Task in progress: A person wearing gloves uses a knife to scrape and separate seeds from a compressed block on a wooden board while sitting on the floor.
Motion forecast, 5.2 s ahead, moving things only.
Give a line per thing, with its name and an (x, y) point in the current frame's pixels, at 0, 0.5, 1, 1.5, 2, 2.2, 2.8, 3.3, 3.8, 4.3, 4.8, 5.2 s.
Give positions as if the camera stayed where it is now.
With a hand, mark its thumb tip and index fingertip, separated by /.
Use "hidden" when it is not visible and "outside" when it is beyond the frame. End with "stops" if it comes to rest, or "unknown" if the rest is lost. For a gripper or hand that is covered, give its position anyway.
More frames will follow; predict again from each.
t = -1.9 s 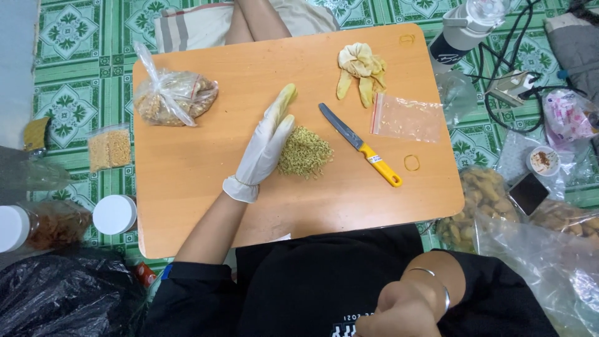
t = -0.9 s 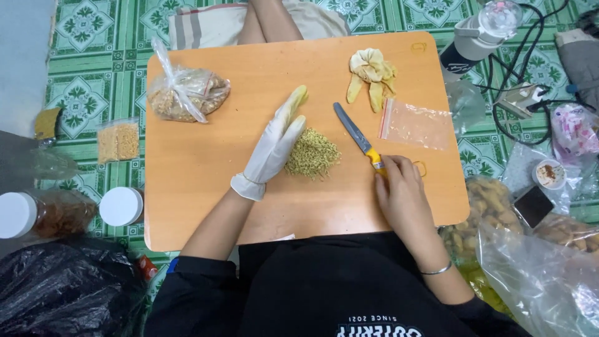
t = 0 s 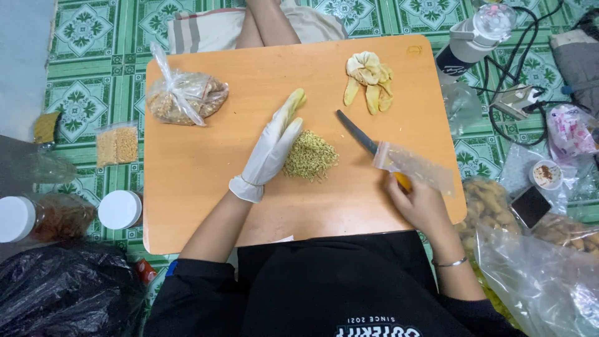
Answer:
yellow-handled knife: (373, 148) (371, 151) (372, 151) (372, 151) (371, 152) (371, 152) (384, 158) (387, 167) (386, 163) (382, 165) (380, 161) (388, 156)
small clear zip bag with red seal: (414, 168) (417, 164) (417, 163) (417, 163) (417, 164) (417, 164) (430, 176) (432, 185) (431, 180) (428, 178) (429, 174) (433, 144)
right hand: (391, 180)/(398, 190) (393, 179)/(392, 172) (391, 177)/(391, 170) (392, 179)/(392, 173) (391, 177)/(392, 173) (392, 178)/(394, 175) (404, 180)/(412, 180) (407, 188)/(418, 187) (405, 187)/(413, 187) (401, 187)/(409, 185) (404, 192)/(403, 175) (415, 170)/(405, 156)

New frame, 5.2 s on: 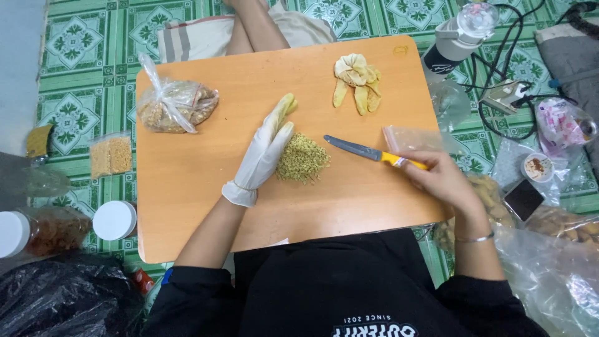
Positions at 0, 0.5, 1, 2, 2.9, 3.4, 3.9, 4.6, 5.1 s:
yellow-handled knife: (378, 155) (377, 149) (352, 161) (376, 156) (348, 174) (344, 169) (336, 170) stops
small clear zip bag with red seal: (420, 141) (421, 129) stops
left hand: (291, 127)/(290, 96) (292, 128)/(290, 97) (293, 128)/(290, 97) (293, 127)/(291, 97) (292, 128)/(293, 99) (296, 129)/(302, 108) (299, 133)/(307, 117) (298, 135)/(307, 118) (303, 159)/(304, 136)
right hand: (405, 168)/(395, 154) (401, 161)/(393, 147) (374, 181)/(362, 163) (398, 177)/(388, 159) (364, 197)/(357, 175) (362, 193)/(355, 170) (357, 194)/(348, 173) stops

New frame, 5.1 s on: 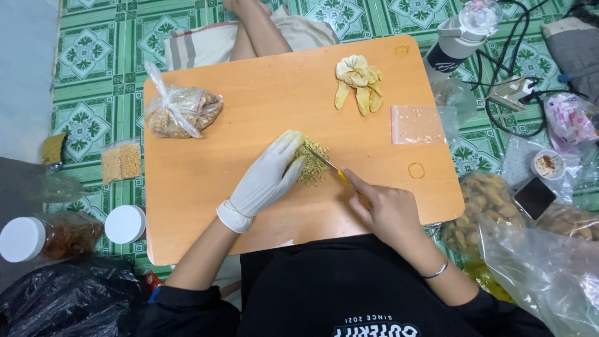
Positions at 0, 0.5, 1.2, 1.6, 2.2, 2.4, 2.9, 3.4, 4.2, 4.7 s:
left hand: (305, 160)/(306, 137) (308, 162)/(304, 128) (310, 162)/(304, 134) (304, 160)/(302, 134) (296, 161)/(299, 133) (295, 161)/(297, 133) (299, 161)/(300, 135) (302, 162)/(301, 137) (292, 156)/(297, 141) (295, 158)/(298, 141)
right hand: (360, 195)/(348, 171) (348, 189)/(344, 175) (349, 186)/(344, 178) (351, 185)/(343, 176) (350, 186)/(345, 172) (349, 186)/(342, 175) (347, 187)/(340, 173) (347, 187)/(339, 173) (356, 185)/(336, 171) (360, 191)/(334, 172)

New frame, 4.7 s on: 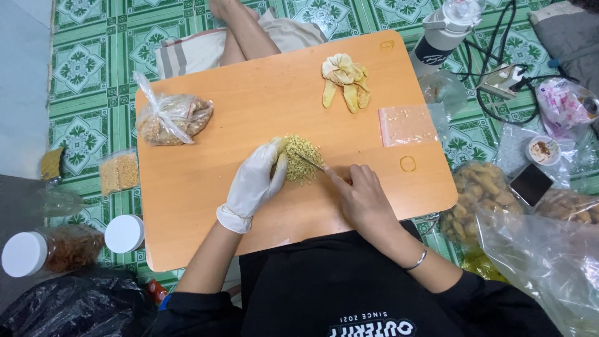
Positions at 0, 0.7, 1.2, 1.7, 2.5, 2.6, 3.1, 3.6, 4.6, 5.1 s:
left hand: (284, 158)/(287, 141) (291, 162)/(289, 142) (284, 159)/(284, 145) (283, 155)/(283, 149) (281, 155)/(281, 154) (282, 154)/(281, 154) (283, 155)/(280, 153) (281, 153)/(277, 157) (283, 157)/(284, 130) (280, 157)/(279, 144)
right hand: (351, 188)/(324, 170) (337, 185)/(328, 174) (335, 188)/(324, 174) (336, 185)/(319, 172) (341, 187)/(318, 175) (338, 187)/(318, 175) stops

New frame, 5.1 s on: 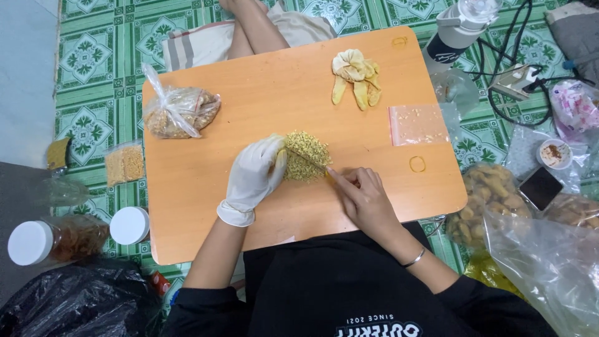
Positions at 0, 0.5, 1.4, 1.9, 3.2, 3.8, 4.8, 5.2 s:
yellow-handled knife: (323, 168) (323, 167) (324, 168) (323, 167) (321, 165) (324, 169) (314, 180) (315, 174)
left hand: (287, 153)/(286, 140) (291, 152)/(289, 138) (290, 149)/(289, 140) (291, 157)/(286, 150) (290, 156)/(286, 152) (287, 153)/(285, 139) (279, 158)/(281, 128) (280, 160)/(284, 135)
right hand: (341, 185)/(325, 171) (340, 182)/(326, 169) (339, 182)/(326, 170) (340, 182)/(325, 171) (335, 179)/(324, 168) (337, 182)/(328, 168) (327, 189)/(319, 181) (333, 184)/(320, 174)

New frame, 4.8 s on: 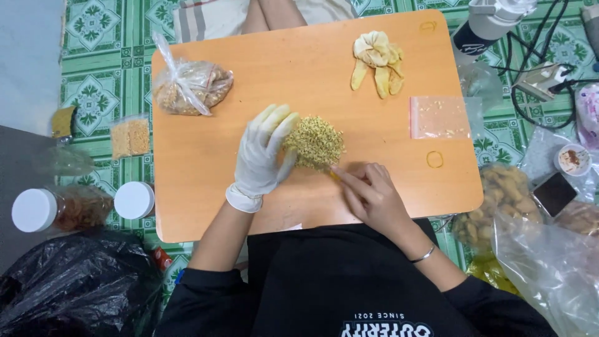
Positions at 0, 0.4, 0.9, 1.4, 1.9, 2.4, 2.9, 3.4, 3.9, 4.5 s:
yellow-handled knife: (328, 170) (329, 164) (335, 156) (337, 156) (335, 158) stops
left hand: (294, 144)/(299, 113) (294, 146)/(302, 120) (299, 133)/(306, 119) (300, 137)/(304, 123) (296, 139)/(300, 125) (296, 139)/(298, 128) (298, 138)/(291, 135) (292, 137)/(294, 128) (295, 134)/(293, 126) (296, 132)/(287, 145)
right hand: (342, 180)/(333, 171) (347, 176)/(335, 165) stops

